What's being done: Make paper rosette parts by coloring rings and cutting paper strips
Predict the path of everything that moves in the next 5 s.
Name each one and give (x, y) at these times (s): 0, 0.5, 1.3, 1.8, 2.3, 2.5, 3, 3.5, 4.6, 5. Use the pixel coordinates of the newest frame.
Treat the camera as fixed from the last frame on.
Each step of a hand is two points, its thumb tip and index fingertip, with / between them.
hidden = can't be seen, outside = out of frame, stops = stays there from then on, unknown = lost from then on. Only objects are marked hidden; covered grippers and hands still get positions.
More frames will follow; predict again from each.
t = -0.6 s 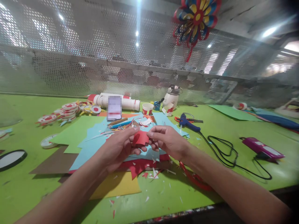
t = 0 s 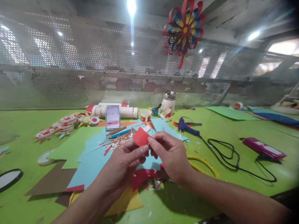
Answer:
small red paper rectangle: (141, 138) (141, 138) (144, 144) (143, 138) (144, 140) (144, 140) (144, 136) (151, 145) (149, 144) (148, 144)
left hand: (149, 147)/(150, 144) (146, 148)/(146, 150) (148, 154)/(145, 158) (146, 146)/(143, 148) (148, 151)/(147, 150) (146, 152)/(145, 150) (146, 146)/(142, 151) (154, 153)/(151, 159) (151, 150)/(147, 155) (150, 150)/(146, 153)
right hand: (149, 139)/(150, 147) (153, 135)/(153, 145) (148, 145)/(155, 155) (147, 140)/(151, 148) (148, 142)/(152, 154) (149, 142)/(151, 154) (147, 143)/(148, 154) (149, 153)/(150, 153) (148, 149)/(149, 151) (146, 148)/(148, 150)

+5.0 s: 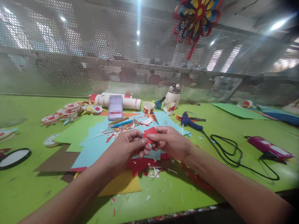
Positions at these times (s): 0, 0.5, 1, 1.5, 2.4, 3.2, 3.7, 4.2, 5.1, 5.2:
small red paper rectangle: (150, 133) (147, 133) (148, 130) (150, 130) (150, 130) (140, 120) (138, 118) (136, 117) (141, 122) (142, 122)
scissors with red and yellow handles: (188, 172) (188, 172) (188, 172) (188, 172) (188, 172) (183, 158) (182, 155) (190, 159) (179, 165) (179, 165)
left hand: (152, 140)/(148, 142) (148, 138)/(144, 139) (148, 136)/(144, 138) (149, 136)/(145, 138) (148, 136)/(143, 139) (140, 126)/(133, 130) (138, 124)/(132, 129) (135, 122)/(131, 128) (141, 127)/(135, 133) (141, 127)/(135, 133)
right hand: (148, 137)/(150, 140) (150, 130)/(150, 138) (147, 138)/(146, 140) (147, 140)/(148, 142) (147, 139)/(151, 142) (172, 148)/(173, 152) (204, 173)/(181, 154) (197, 172)/(181, 152) (178, 178)/(164, 161) (177, 178)/(164, 162)

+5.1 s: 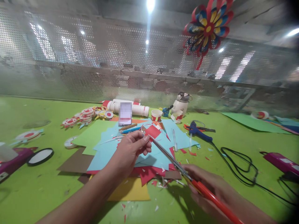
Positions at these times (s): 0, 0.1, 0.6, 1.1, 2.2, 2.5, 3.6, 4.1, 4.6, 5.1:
small red paper rectangle: (153, 132) (153, 132) (154, 133) (154, 134) (154, 135) (155, 136) (155, 136) (155, 137) (154, 138) (156, 140)
scissors with red and yellow handles: (189, 177) (189, 177) (190, 180) (188, 181) (184, 181) (184, 182) (183, 183) (182, 184) (183, 185) (194, 186)
left hand: (152, 136)/(147, 142) (152, 137)/(147, 141) (153, 138)/(148, 143) (154, 140)/(147, 143) (154, 140)/(148, 143) (154, 141)/(148, 144) (153, 140)/(148, 144) (152, 141)/(147, 144) (153, 142)/(148, 145) (153, 144)/(149, 147)
right hand: (187, 191)/(173, 171) (187, 191)/(173, 173) (189, 192)/(175, 170) (191, 192)/(176, 173) (185, 195)/(171, 174) (185, 194)/(170, 174) (173, 191)/(164, 174) (176, 194)/(164, 180) (176, 195)/(166, 176) (196, 204)/(179, 183)

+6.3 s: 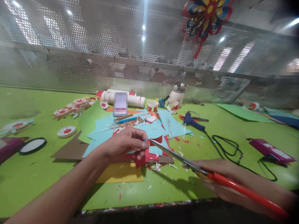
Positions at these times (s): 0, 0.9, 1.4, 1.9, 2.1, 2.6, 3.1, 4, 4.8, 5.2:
small red paper rectangle: (142, 156) (143, 158) (143, 159) (148, 166) stops
scissors with red and yellow handles: (205, 173) (209, 173) (211, 173) (205, 167) (195, 157) (169, 152) (171, 165) stops
narrow red paper strip: hidden hidden hidden (147, 148) (148, 142) (145, 131) (149, 133) (150, 136) (152, 136) (153, 137)
left hand: (149, 146)/(146, 145) (150, 153)/(147, 154) (150, 155)/(146, 156) (149, 151)/(145, 152) (151, 144)/(146, 146) (148, 132)/(143, 133) (151, 132)/(147, 135) (150, 131)/(150, 134) (152, 133)/(146, 138) (154, 135)/(146, 140)
right hand: (204, 182)/(187, 172) (213, 185)/(192, 171) (210, 183)/(195, 181) (204, 174)/(187, 166) (194, 163)/(179, 154) (171, 156)/(166, 147) (155, 140)/(154, 143) (153, 136)/(153, 141) (153, 134)/(156, 142) (154, 135)/(158, 140)

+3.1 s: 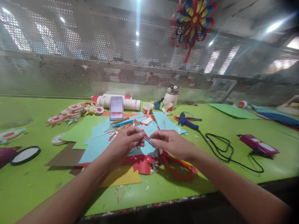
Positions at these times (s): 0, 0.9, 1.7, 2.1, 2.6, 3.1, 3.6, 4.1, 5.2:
narrow red paper strip: (144, 134) (145, 137) (147, 138) (148, 138) (147, 140) (147, 141) (148, 139) (148, 138) (140, 132)
left hand: (146, 134)/(143, 136) (146, 133)/(145, 136) (148, 135)/(142, 139) (150, 136)/(142, 141) (148, 137)/(144, 142) (150, 138)/(147, 142) (149, 136)/(147, 139) (150, 136)/(151, 136) (143, 131)/(141, 133)
right hand: (150, 141)/(149, 144) (148, 137)/(148, 142) (148, 136)/(151, 143) (149, 136)/(153, 141) (147, 139)/(152, 144) (147, 140)/(151, 145) (148, 139)/(151, 144) (150, 137)/(151, 140) (146, 164)/(151, 162)

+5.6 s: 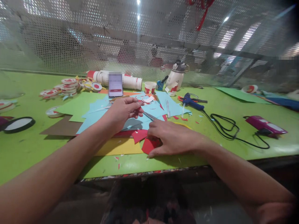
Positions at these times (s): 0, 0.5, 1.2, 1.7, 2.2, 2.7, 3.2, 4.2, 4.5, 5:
small red paper rectangle: (150, 146) (151, 119) (154, 111) (154, 111) (152, 107) (151, 105) (153, 104) (153, 104) (153, 104) (151, 105)
narrow red paper strip: (142, 107) hidden hidden hidden hidden hidden hidden (145, 113) stops
left hand: (145, 104)/(143, 107) (147, 106)/(144, 108) (152, 111)/(151, 116) (152, 111)/(149, 115) (150, 109)/(147, 114) (151, 108)/(150, 112) (151, 108)/(149, 114) (146, 109)/(146, 112) (148, 110)/(147, 112) (151, 108)/(147, 110)
right hand: (149, 154)/(156, 144) (151, 117)/(158, 128) (155, 109)/(152, 110) (157, 108)/(153, 109) (158, 114)/(151, 102) (155, 107)/(157, 110) stops

